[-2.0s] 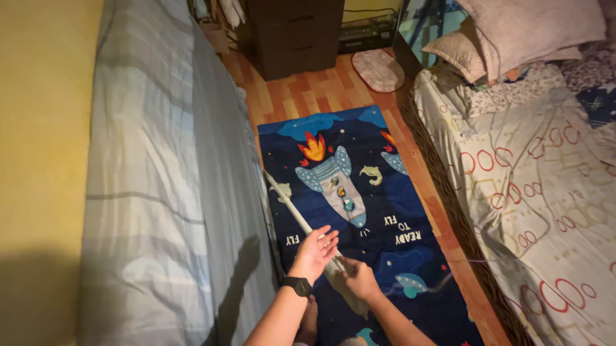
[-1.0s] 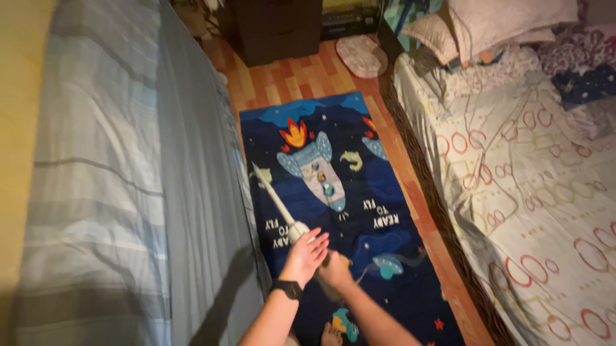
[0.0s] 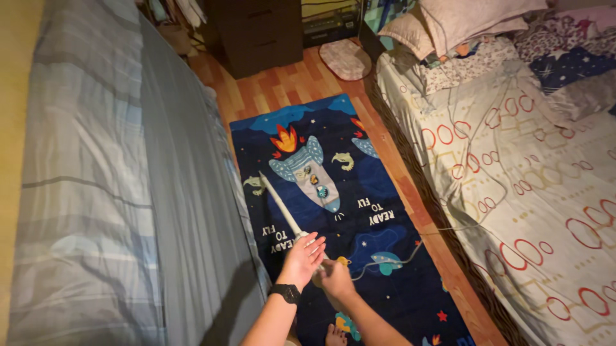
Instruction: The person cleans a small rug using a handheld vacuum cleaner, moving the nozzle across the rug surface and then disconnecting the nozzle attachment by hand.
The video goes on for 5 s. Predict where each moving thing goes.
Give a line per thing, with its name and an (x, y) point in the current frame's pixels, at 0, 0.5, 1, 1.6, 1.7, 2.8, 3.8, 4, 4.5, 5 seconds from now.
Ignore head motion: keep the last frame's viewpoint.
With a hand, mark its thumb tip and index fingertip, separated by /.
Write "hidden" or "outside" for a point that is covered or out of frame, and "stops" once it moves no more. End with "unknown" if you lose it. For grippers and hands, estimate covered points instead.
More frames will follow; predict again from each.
white handheld vacuum cleaner: (301, 237) (287, 240) (300, 244) (297, 244) (297, 241) (294, 231) (299, 220) (303, 221) (272, 232) (312, 236)
left hand: (305, 237)/(315, 235) (301, 237)/(311, 235) (306, 241)/(314, 240) (277, 245)/(295, 252) (273, 243)/(293, 250) (279, 237)/(310, 245) (279, 225)/(317, 233) (285, 226)/(320, 235) (259, 240)/(289, 247) (299, 246)/(327, 251)
right hand: (322, 270)/(321, 260) (309, 275)/(310, 266) (319, 284)/(320, 268) (304, 258)/(304, 258) (307, 255)/(308, 258) (314, 243)/(310, 253) (317, 236)/(311, 239) (319, 237)/(314, 240) (289, 244)/(287, 246) (332, 250)/(326, 255)

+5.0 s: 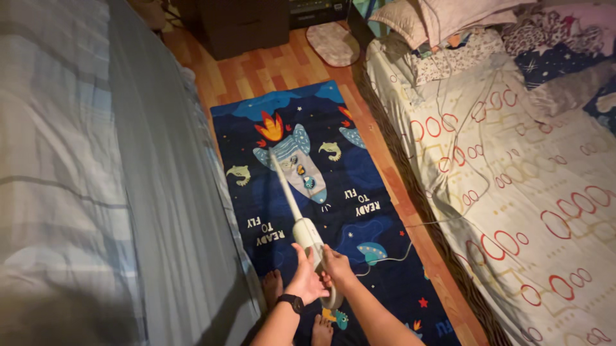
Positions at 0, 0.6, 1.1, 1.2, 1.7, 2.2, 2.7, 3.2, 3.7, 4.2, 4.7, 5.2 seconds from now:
white handheld vacuum cleaner: (306, 234) (310, 234) (281, 242) (287, 241) (300, 254) (305, 276) (345, 281) (294, 295) (289, 289) (301, 288) (333, 291) (357, 284)
left hand: (293, 245)/(322, 249) (296, 247)/(324, 252) (271, 254)/(297, 255) (277, 253)/(306, 258) (289, 270)/(319, 274) (296, 292)/(327, 293) (333, 296)/(361, 300) (286, 313)/(308, 305) (286, 304)/(309, 319) (302, 303)/(326, 323) (339, 299)/(369, 323) (356, 293)/(384, 319)
right hand: (326, 247)/(320, 252) (325, 250)/(324, 248) (300, 253)/(298, 253) (305, 255)/(303, 254) (318, 267)/(313, 270) (325, 287)/(322, 285) (360, 297)/(356, 292) (312, 303)/(307, 304) (309, 298)/(303, 298) (323, 298)/(318, 299) (359, 302)/(352, 303) (376, 303)/(371, 298)

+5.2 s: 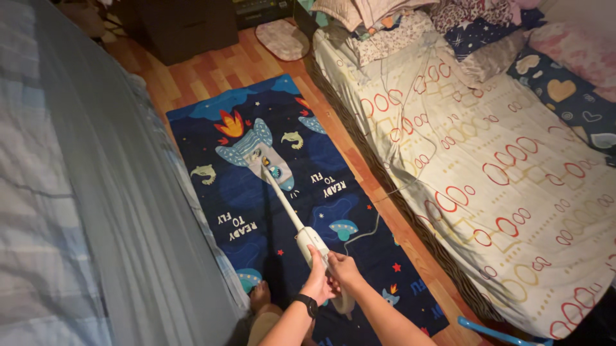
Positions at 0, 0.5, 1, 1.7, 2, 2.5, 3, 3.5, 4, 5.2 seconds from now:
white handheld vacuum cleaner: (311, 241) (304, 247) (293, 239) (291, 234) (295, 235) (317, 231) (341, 226) (340, 219) (355, 204) (346, 197)
left hand: (308, 247)/(339, 268) (289, 246)/(326, 275) (286, 243)/(299, 263) (272, 225)/(290, 240) (278, 230)/(289, 252) (296, 235)/(324, 243) (326, 230)/(345, 237) (325, 222)/(344, 230) (336, 208)/(356, 214) (335, 200)/(355, 208)
right hand: (329, 254)/(325, 253) (316, 254)/(321, 268) (303, 257)/(323, 273) (303, 247)/(297, 267) (301, 247)/(304, 267) (323, 243)/(330, 264) (347, 238)/(351, 260) (346, 231)/(346, 248) (360, 215)/(363, 236) (352, 209)/(355, 228)

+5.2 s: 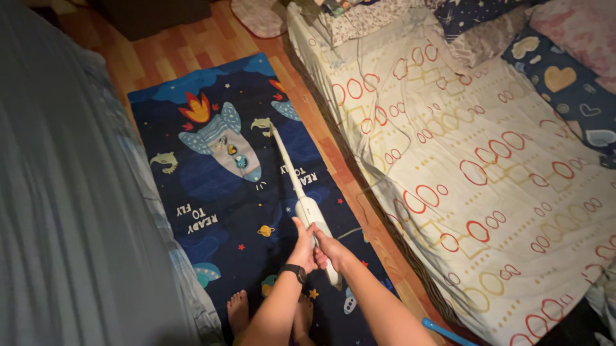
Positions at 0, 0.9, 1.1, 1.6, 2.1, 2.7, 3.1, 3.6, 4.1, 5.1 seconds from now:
white handheld vacuum cleaner: (309, 212) (328, 230) (317, 248) (276, 298) (202, 338) (272, 317) (269, 341) outside outside outside
left hand: (294, 218)/(320, 224) (311, 234)/(335, 244) (300, 256)/(325, 262) (256, 314)/(285, 341) outside/(220, 344) (258, 331)/(288, 328) outside outside outside outside
right hand: (316, 225)/(318, 248) (331, 244)/(331, 268) (321, 262)/(324, 288) (283, 310)/(287, 340) (217, 342)/outside (282, 329)/outside outside outside outside outside

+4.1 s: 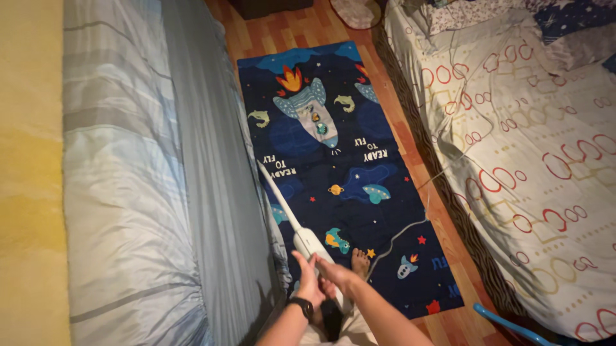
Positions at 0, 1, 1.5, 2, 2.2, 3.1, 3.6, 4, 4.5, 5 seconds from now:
white handheld vacuum cleaner: (309, 243) (309, 243) (304, 230) (351, 234) (379, 231) (430, 225) (428, 214) (446, 220) (434, 211) (448, 223)
left hand: (293, 254)/(315, 254) (307, 248)/(335, 265) (303, 232)/(331, 252) (355, 234)/(375, 265) (381, 232)/(398, 260) (427, 226)/(440, 253) (420, 216)/(430, 229) (440, 220)/(455, 243) (429, 215)/(441, 236) (445, 223)/(451, 238)
right hand: (318, 255)/(325, 278) (322, 255)/(329, 276) (318, 240)/(323, 260) (365, 248)/(373, 269) (391, 245)/(398, 266) (438, 240)/(438, 260) (436, 229)/(430, 247) (453, 234)/(446, 250) (440, 226)/(435, 246) (452, 237)/(444, 253)

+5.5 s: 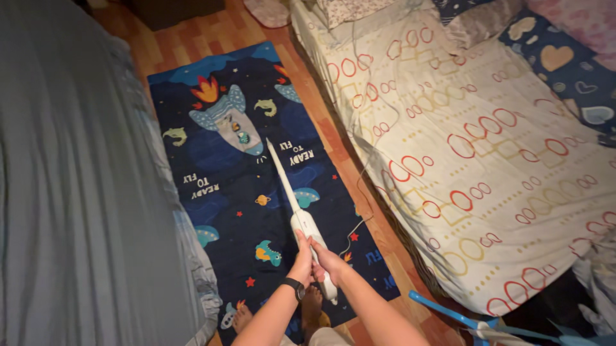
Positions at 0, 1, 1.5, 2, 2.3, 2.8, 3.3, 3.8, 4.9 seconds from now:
white handheld vacuum cleaner: (305, 226) (311, 258) (328, 266) (389, 290) (412, 299) (407, 313) (405, 311) (415, 329) outside
left hand: (298, 232)/(314, 239) (310, 266)/(329, 291) (324, 275)/(340, 290) (388, 297)/(396, 300) (414, 314)/(423, 319) (409, 324)/(415, 323) (404, 330)/(415, 327) (417, 344)/(422, 339) outside
right hand: (312, 238)/(306, 256) (320, 275)/(307, 291) (334, 284)/(322, 299) (396, 303)/(389, 322) (424, 317)/(412, 332) (416, 326)/outside (421, 332)/outside (424, 344)/outside outside

